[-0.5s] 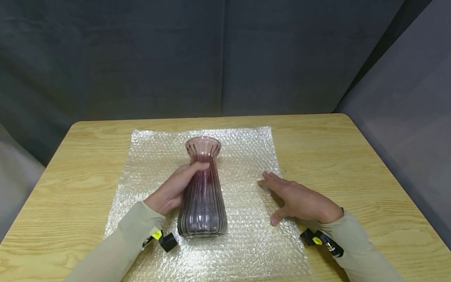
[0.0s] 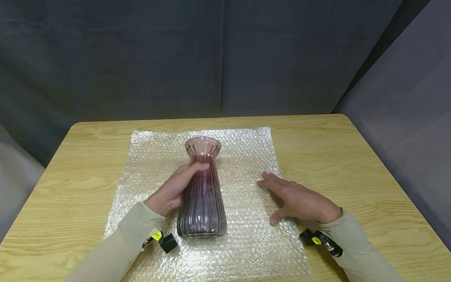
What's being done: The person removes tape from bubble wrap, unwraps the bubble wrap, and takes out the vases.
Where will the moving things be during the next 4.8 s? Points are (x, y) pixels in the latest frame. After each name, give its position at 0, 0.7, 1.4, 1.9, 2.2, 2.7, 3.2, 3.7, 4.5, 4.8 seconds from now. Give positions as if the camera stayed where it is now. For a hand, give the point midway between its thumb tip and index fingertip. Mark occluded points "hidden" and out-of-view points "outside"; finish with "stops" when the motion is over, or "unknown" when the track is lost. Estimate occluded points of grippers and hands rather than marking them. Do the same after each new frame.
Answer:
ribbed pink and gray glass vase: (202, 191) (202, 192) (202, 194) (203, 195) (203, 196) (204, 199) stops

